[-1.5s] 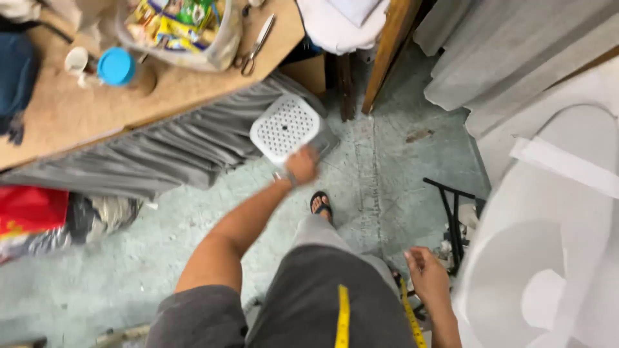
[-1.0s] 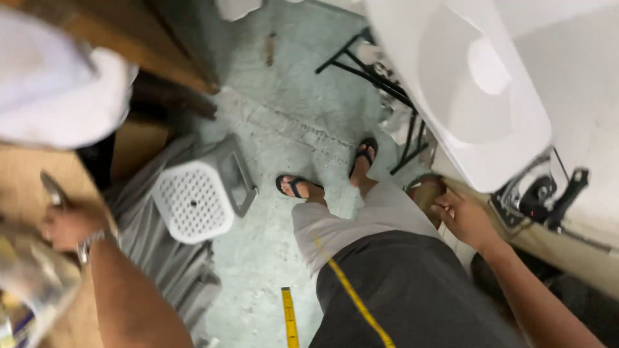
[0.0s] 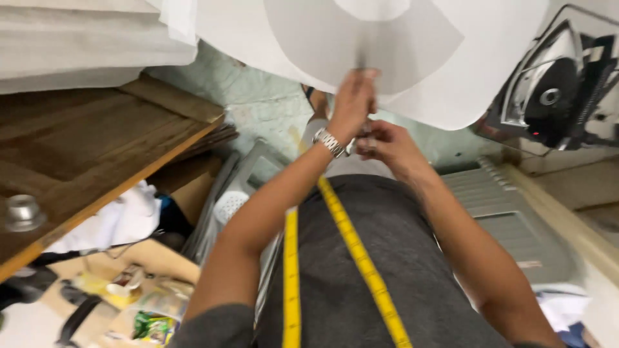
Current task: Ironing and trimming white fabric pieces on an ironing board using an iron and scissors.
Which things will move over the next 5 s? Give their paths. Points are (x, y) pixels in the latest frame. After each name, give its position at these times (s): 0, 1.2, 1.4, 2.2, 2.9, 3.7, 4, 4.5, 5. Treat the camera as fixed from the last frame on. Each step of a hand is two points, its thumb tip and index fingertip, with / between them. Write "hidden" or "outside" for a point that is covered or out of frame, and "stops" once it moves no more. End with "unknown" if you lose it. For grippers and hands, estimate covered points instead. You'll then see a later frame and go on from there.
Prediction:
large metal scissors: (362, 102) (437, 178) (410, 143) (395, 121) (390, 108) (399, 99) (403, 89) (412, 69) (405, 41)
curved grey fabric piece with white backing: (363, 41) (328, 40) (331, 39) (325, 49) (331, 44) (325, 44) (327, 38) (326, 39) (328, 30)
left hand: (369, 74)/(376, 74) (349, 72)/(361, 34) (366, 67)/(359, 28) (372, 74)/(379, 39) (374, 75)/(378, 42) stops
right hand: (358, 142)/(361, 131) (411, 200)/(435, 211) (391, 170)/(405, 177) (377, 151)/(398, 159) (367, 131)/(386, 144) (378, 123)/(399, 133) (385, 118)/(410, 126) (399, 101)/(427, 104) (397, 83)/(429, 82)

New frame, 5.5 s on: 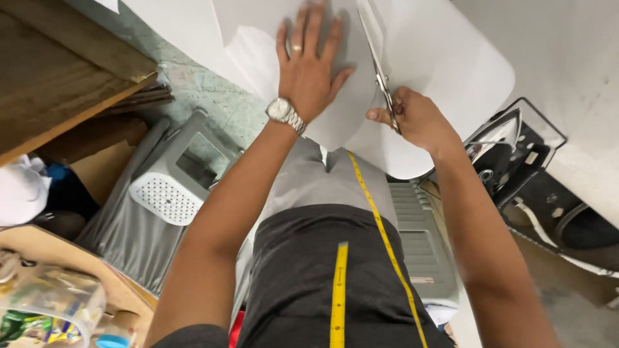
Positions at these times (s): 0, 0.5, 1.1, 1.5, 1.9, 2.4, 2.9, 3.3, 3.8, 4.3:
large metal scissors: (381, 79) (379, 66) (376, 43) (376, 26) (377, 14) outside (438, 20) (437, 93) (408, 163) (383, 141)
curved grey fabric piece with white backing: (305, 60) (307, 55) (306, 47) (306, 43) (301, 41) (299, 41) (290, 50) (315, 69) (351, 80) (341, 86)
left hand: (355, 66)/(338, 18) (356, 73)/(340, 13) (356, 77)/(343, 16) (354, 81)/(346, 18) (352, 85)/(348, 22) (347, 89)/(348, 26) (405, 111)/(407, 51) (349, 49)/(328, 2) (304, 79)/(305, 36) (361, 89)/(368, 61)
right hand: (367, 113)/(399, 116) (367, 103)/(398, 104) (363, 80)/(393, 80) (368, 65)/(400, 67) (369, 54)/(398, 49) (372, 34)/(413, 28) (415, 64)/(432, 74) (432, 138)/(436, 137) (397, 191)/(418, 194) (366, 169)/(390, 174)

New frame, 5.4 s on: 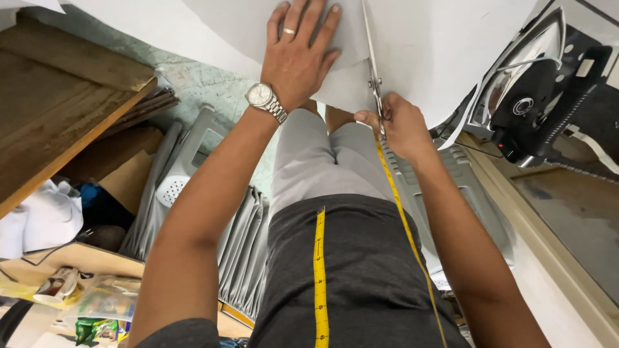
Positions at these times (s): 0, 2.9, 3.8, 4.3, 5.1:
large metal scissors: (374, 81) (348, 75) (321, 92) (317, 91) (310, 95)
curved grey fabric piece with white backing: (305, 34) hidden (258, 37) (254, 31) (256, 36)
right hand: (354, 114)/(387, 119) (354, 108)/(370, 110) (318, 126)/(334, 128) (313, 125)/(339, 125) (300, 126)/(329, 129)

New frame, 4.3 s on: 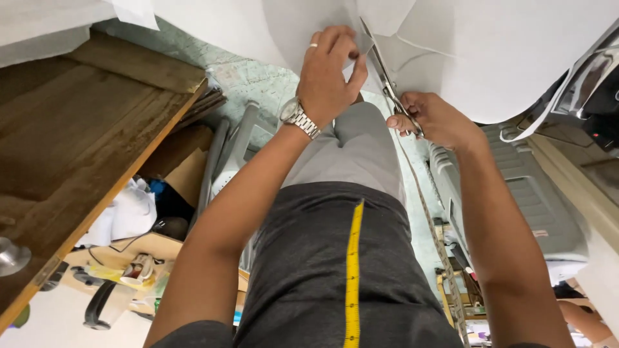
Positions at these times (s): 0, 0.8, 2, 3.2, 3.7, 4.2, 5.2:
large metal scissors: (389, 87) (379, 91) (344, 83) (341, 59) (337, 55) (337, 52) (324, 41)
curved grey fabric piece with white backing: (339, 34) (337, 38) hidden (307, 7) hidden hidden outside
right hand: (384, 121)/(410, 121) (369, 123)/(399, 125) (317, 100)/(346, 115) (310, 84)/(341, 105) (304, 75)/(335, 99) (304, 73)/(336, 97) (289, 56)/(317, 84)

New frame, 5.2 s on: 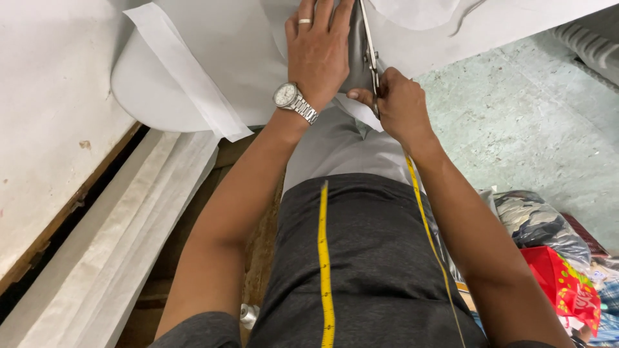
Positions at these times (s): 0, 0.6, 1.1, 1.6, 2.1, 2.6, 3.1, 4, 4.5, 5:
large metal scissors: (371, 58) (369, 53) (370, 52) (502, 46) (497, 7) (480, 13) (490, 21) (485, 14) (487, 12) (449, 56)
curved grey fabric piece with white backing: (339, 39) (337, 37) (338, 37) (353, 24) (357, 44) (356, 56) (355, 49) (351, 35) stops
left hand: (333, 30)/outside (341, 36)/outside (347, 33)/outside outside (407, 2)/outside (401, 6)/outside (413, 12)/outside (407, 4)/outside (408, 6)/outside outside
right hand: (349, 92)/(385, 95) (346, 88)/(382, 91) (347, 87)/(382, 92) (510, 90)/(535, 90) (504, 53)/(539, 33) (474, 61)/(520, 42) (493, 67)/(525, 59) (490, 61)/(513, 54) (482, 66)/(533, 50) (447, 97)/(447, 104)

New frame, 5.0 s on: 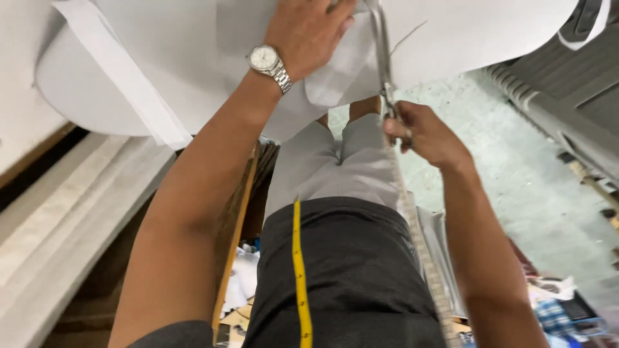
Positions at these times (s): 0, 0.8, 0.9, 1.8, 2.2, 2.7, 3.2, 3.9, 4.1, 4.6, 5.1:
large metal scissors: (387, 85) (399, 83) (387, 83) (374, 61) (371, 50) (364, 28) (359, 19) (360, 2) (403, 22) (480, 71) outside
curved grey fabric piece with white backing: (295, 58) (296, 54) (296, 54) (292, 54) (292, 53) (292, 50) (288, 48) (295, 46) (292, 40) (301, 29) (290, 23)
left hand: (349, 18)/(348, 4) (349, 18)/outside (346, 18)/outside (339, 16)/outside (341, 16)/outside (342, 19)/outside (340, 18)/outside (337, 25)/outside (341, 60)/(346, 19) outside (322, 53)/(286, 26)
right hand: (383, 123)/(387, 129) (389, 115)/(390, 128) (378, 121)/(382, 129) (355, 97)/(392, 105) (350, 86)/(383, 95) (340, 69)/(379, 78) (331, 59)/(374, 67) (328, 29)/(371, 40) (369, 61)/(399, 65) (440, 118)/(462, 126) (457, 50)/(516, 36)

